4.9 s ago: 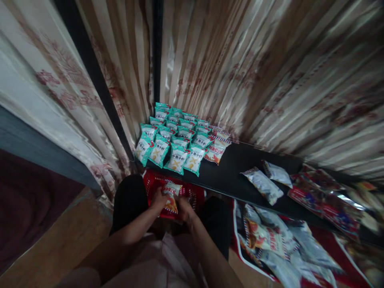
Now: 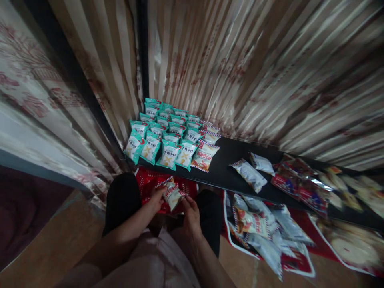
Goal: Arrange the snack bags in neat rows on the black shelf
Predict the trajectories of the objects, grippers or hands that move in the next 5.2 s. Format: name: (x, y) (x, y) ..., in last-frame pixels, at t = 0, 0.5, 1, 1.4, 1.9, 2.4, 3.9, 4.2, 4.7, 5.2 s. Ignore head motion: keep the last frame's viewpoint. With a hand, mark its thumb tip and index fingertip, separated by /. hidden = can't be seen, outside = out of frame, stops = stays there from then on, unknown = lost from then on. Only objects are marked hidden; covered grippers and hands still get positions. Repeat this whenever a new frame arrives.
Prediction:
cream snack bag with striped edges: (172, 195) (174, 202) (201, 199) (214, 199) (212, 181) (221, 173) (210, 158) stops
left hand: (168, 188)/(166, 187) (170, 194)/(163, 190) (188, 198)/(182, 195) (200, 207)/(198, 187) (206, 192)/(202, 183) (206, 188)/(206, 178) (199, 177)/(201, 164) (197, 177)/(200, 166) (197, 176)/(202, 165) (202, 174)/(210, 165)
right hand: (183, 199)/(186, 198) (193, 203)/(194, 204) (215, 208)/(214, 200) (228, 200)/(223, 191) (216, 192)/(216, 180) (219, 179)/(218, 174) (208, 163)/(213, 156) (205, 163)/(209, 156) (207, 161)/(208, 154) (234, 150)/(226, 143)

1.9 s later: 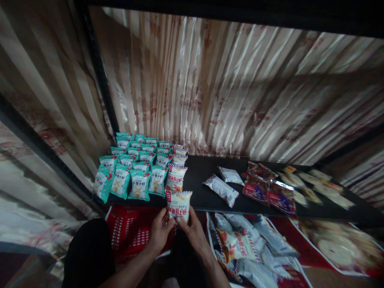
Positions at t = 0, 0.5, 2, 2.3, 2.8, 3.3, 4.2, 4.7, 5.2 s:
cream snack bag with striped edges: (179, 205) (188, 195) (179, 181) (177, 180) (176, 180) (175, 183) stops
left hand: (175, 219)/(172, 210) (176, 214)/(176, 202) (171, 203)/(171, 189) (169, 203)/(170, 190) (168, 202)/(171, 189) (173, 199)/(177, 187) (172, 191)/(178, 183) stops
right hand: (179, 217)/(182, 203) (185, 202)/(187, 196) (176, 186)/(182, 177) (174, 186)/(179, 178) (175, 184)/(177, 177) (197, 168)/(192, 163) unknown

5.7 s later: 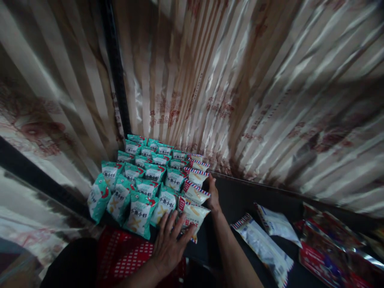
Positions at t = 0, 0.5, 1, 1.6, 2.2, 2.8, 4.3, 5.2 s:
cream snack bag with striped edges: (193, 218) (192, 215) (191, 213) (189, 219) (188, 224) stops
cream snack bag with striped edges and silvery back: (264, 248) (264, 248) (264, 248) (264, 248) (259, 245) (246, 243) outside outside
left hand: (187, 237)/(195, 228) (187, 241)/(194, 228) (180, 247)/(190, 232) (166, 278)/(173, 254) outside outside unknown
right hand: (213, 178)/(205, 174) (218, 224)/(210, 208) (197, 232)/(202, 213) (189, 245)/(197, 224) (262, 272)/(266, 253) outside/(274, 264) unknown

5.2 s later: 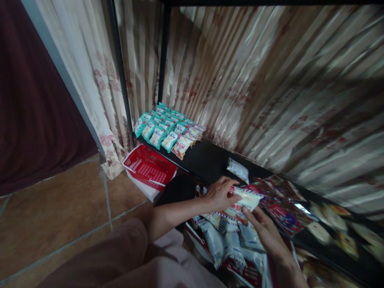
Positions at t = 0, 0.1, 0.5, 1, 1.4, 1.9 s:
cream snack bag with striped edges and silvery back: (244, 202) (242, 203) (240, 203) (246, 197) (224, 176) (220, 152)
left hand: (241, 199)/(241, 185) (237, 199)/(238, 186) (235, 199)/(235, 185) (240, 195)/(233, 183) (218, 177)/(216, 174) (212, 156)/(209, 150)
right hand: (243, 207)/(238, 197) (241, 207)/(235, 197) (240, 208)/(236, 201) (247, 203)/(240, 197) (227, 182)/(224, 177) (218, 158)/(217, 158)

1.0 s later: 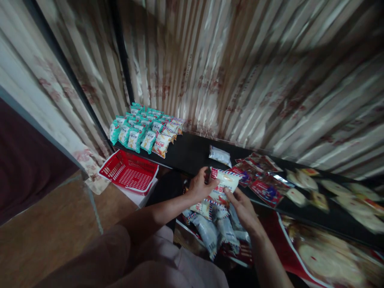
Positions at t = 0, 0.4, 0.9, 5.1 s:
cream snack bag with striped edges and silvery back: (223, 183) (201, 167) (197, 143) hidden
left hand: (218, 182)/(212, 171) (198, 168)/(196, 166) (191, 147)/(188, 142) unknown
right hand: (224, 188)/(221, 183) (205, 172)/(203, 167) (197, 148)/(197, 149) unknown

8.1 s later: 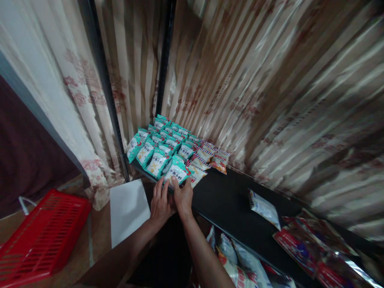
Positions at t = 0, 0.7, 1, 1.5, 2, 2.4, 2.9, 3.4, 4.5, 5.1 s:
left hand: (169, 195)/(168, 181) (171, 185)/(165, 173) (174, 187)/(165, 172) (176, 183)/(168, 169) (174, 184)/(166, 171) (161, 184)/(156, 173) (157, 172)/(153, 163) (168, 172)/(159, 159) (173, 171)/(167, 159) (173, 172)/(164, 158)
right hand: (175, 177)/(179, 176) (175, 180)/(183, 173) (190, 182)/(208, 179) (194, 181)/(204, 178) (179, 187)/(186, 177) (174, 178)/(180, 174) (174, 175)/(178, 172) (174, 174)/(176, 172) (187, 184)/(198, 176) (189, 184)/(199, 174)

